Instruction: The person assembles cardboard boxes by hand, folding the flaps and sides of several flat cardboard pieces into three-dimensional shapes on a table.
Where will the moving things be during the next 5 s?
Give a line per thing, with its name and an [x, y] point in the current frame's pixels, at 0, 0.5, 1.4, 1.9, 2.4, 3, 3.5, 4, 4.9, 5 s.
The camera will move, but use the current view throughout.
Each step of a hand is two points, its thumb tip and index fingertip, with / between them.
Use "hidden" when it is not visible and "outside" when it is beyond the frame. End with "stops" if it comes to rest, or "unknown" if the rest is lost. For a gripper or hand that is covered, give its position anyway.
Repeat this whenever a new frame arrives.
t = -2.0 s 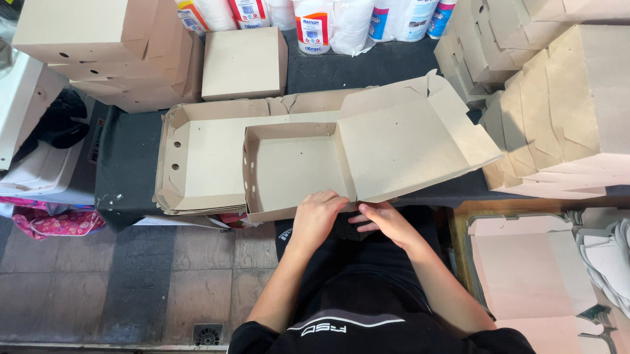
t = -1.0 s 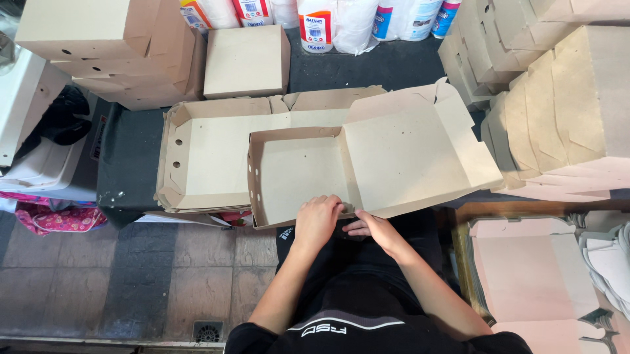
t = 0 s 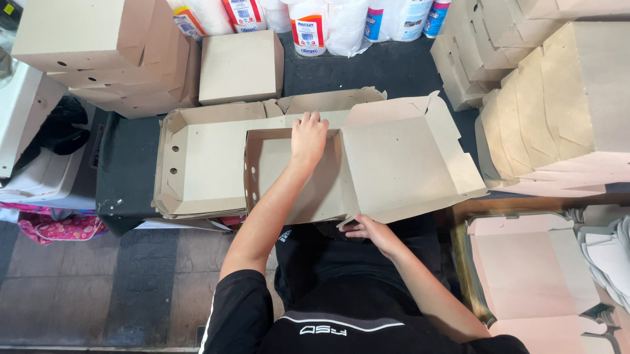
left hand: [322, 136]/[320, 130] [319, 132]/[320, 134] [320, 134]/[322, 134] [319, 132]/[320, 134] [317, 141]/[320, 135] [318, 138]/[321, 134] [315, 139]/[318, 134] [317, 137]/[320, 124] [236, 216]/[245, 213] [242, 217]/[247, 214]
right hand: [356, 216]/[351, 217] [356, 216]/[351, 219] [356, 216]/[352, 221] [358, 215]/[350, 219] [359, 215]/[349, 218] [359, 215]/[350, 219] [359, 212]/[347, 217] [363, 207]/[347, 211] [342, 235]/[316, 243] [327, 249]/[308, 247]

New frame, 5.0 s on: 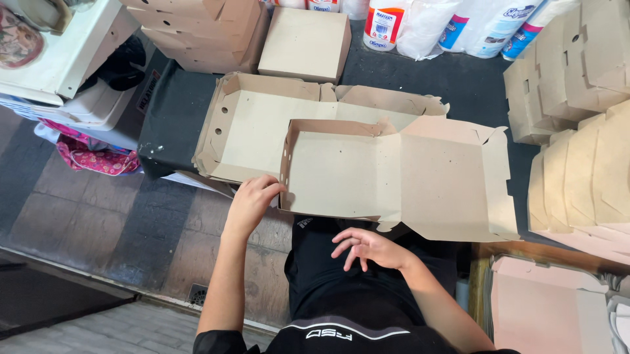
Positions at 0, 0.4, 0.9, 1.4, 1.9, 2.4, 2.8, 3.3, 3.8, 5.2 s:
brown cardboard clamshell box: [394, 176] [397, 179] [398, 179] [399, 179] [399, 179] [398, 179] [400, 178] [396, 174] [395, 173] [385, 153]
left hand: [276, 193]/[282, 192] [286, 199]/[284, 198] [296, 207]/[293, 204] [294, 160]/[288, 137] [295, 143]/[293, 141] [294, 147]/[301, 145] [304, 145]/[296, 139] [275, 134]/[285, 132] [282, 134]/[276, 121] [307, 187]/[308, 183]
right hand: [356, 247]/[335, 240] [343, 235]/[332, 223] [345, 238]/[337, 222] [347, 240]/[339, 224] [347, 246]/[338, 231] [346, 244]/[338, 228] [347, 243]/[338, 226] [344, 242]/[337, 232] [349, 242]/[341, 233] [387, 226]/[376, 221]

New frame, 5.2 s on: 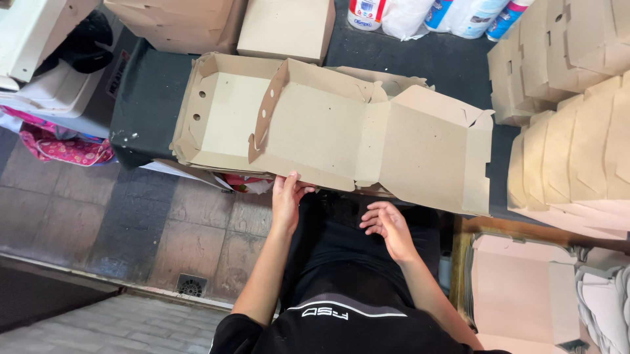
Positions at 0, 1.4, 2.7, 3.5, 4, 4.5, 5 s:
brown cardboard clamshell box: [374, 138] [308, 124] [304, 126] [311, 127] stops
left hand: [296, 174]/[296, 170] [226, 166]/[217, 159] [248, 134]/[217, 118] [320, 137]/[314, 131] [366, 173]/[362, 147] [365, 172]/[362, 147] [367, 168]/[364, 149]
right hand: [378, 211]/[366, 207] [369, 189]/[367, 187] [323, 183]/[322, 163] [368, 181]/[364, 168] [389, 186]/[387, 173] [395, 184]/[396, 168] [414, 191]/[417, 176]

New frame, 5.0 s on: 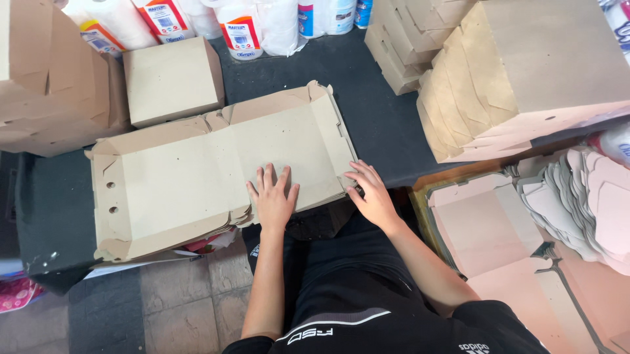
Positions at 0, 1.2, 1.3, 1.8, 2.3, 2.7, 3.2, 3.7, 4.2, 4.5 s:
brown cardboard clamshell box with round lid hole: [541, 59] [541, 59] [541, 59] [549, 67] [543, 71] [515, 87] [394, 125] [323, 147] [317, 144] [316, 145]
left hand: [299, 185]/[289, 169] [354, 182]/[355, 175] [354, 182]/[355, 176] unknown
right hand: [346, 189]/[342, 174] [484, 132]/[506, 98] [485, 130]/[508, 97] [493, 118]/[524, 100] [485, 127]/[515, 111] [466, 154]/[501, 139] [411, 189]/[454, 169] [362, 169]/[380, 133] [358, 169]/[375, 125] [364, 171]/[379, 127]

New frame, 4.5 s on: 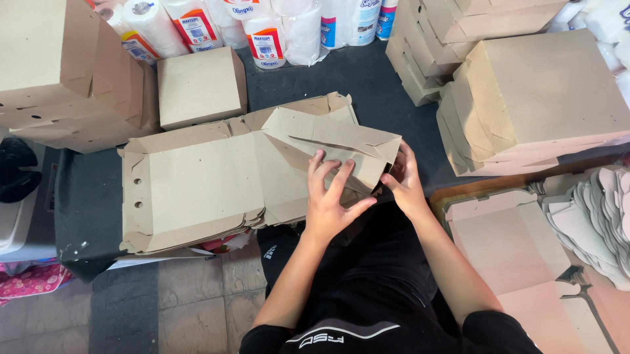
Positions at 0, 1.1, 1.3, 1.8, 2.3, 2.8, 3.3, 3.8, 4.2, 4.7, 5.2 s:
brown cardboard clamshell box with round lid hole: [332, 149] [302, 144] [303, 144] [283, 149] [263, 164] [274, 163] [273, 165] [271, 168] [268, 174] [268, 175] [282, 159]
left hand: [376, 200]/[352, 162] [315, 195]/[290, 174] [268, 188]/[248, 175] [248, 206]/[253, 190] [360, 216]/[359, 213] [355, 204]/[356, 193] [360, 206]/[357, 196] [342, 144]/[338, 128] [337, 125]/[337, 123] [330, 127]/[332, 132] [320, 151]/[317, 136]
right hand: [379, 178]/[396, 135] [354, 179]/[362, 149] [367, 170]/[374, 148] [373, 171]/[380, 155] [383, 166]/[375, 165] [369, 173]/[364, 165] [373, 192]/[367, 176] [372, 208]/[371, 183] [370, 220]/[369, 189] [371, 222]/[364, 198] [387, 186]/[382, 172]

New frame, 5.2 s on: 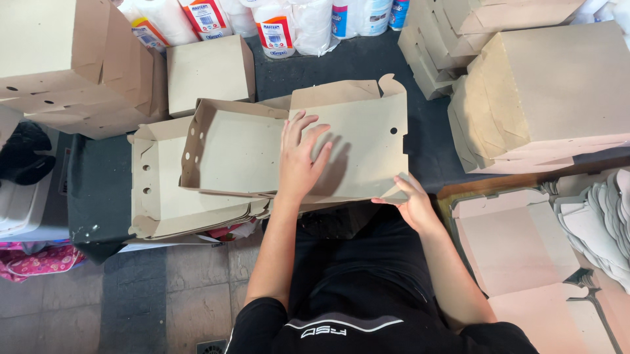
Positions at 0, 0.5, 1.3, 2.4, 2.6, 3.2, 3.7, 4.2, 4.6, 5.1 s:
brown cardboard clamshell box with round lid hole: [290, 149] [293, 142] [291, 141] [296, 145] [297, 144] [296, 145] [305, 146] [303, 145] [303, 147] [298, 149]
left hand: [329, 143]/[327, 127] [298, 194]/[295, 185] [283, 190]/[284, 188] [273, 131]/[270, 122] [266, 117]/[266, 105] [262, 116]/[265, 120] [271, 121]/[268, 114] [258, 146]/[252, 147] [193, 185]/[200, 186] [203, 197]/[205, 198]
right hand: [396, 180]/[391, 166] [428, 152]/[412, 153] [331, 193]/[330, 174] [323, 197]/[315, 189] [322, 197]/[315, 190] [324, 198]/[317, 192] [327, 196]/[319, 190] [303, 211]/[296, 208] [273, 218]/[268, 211] [264, 214]/[258, 201]

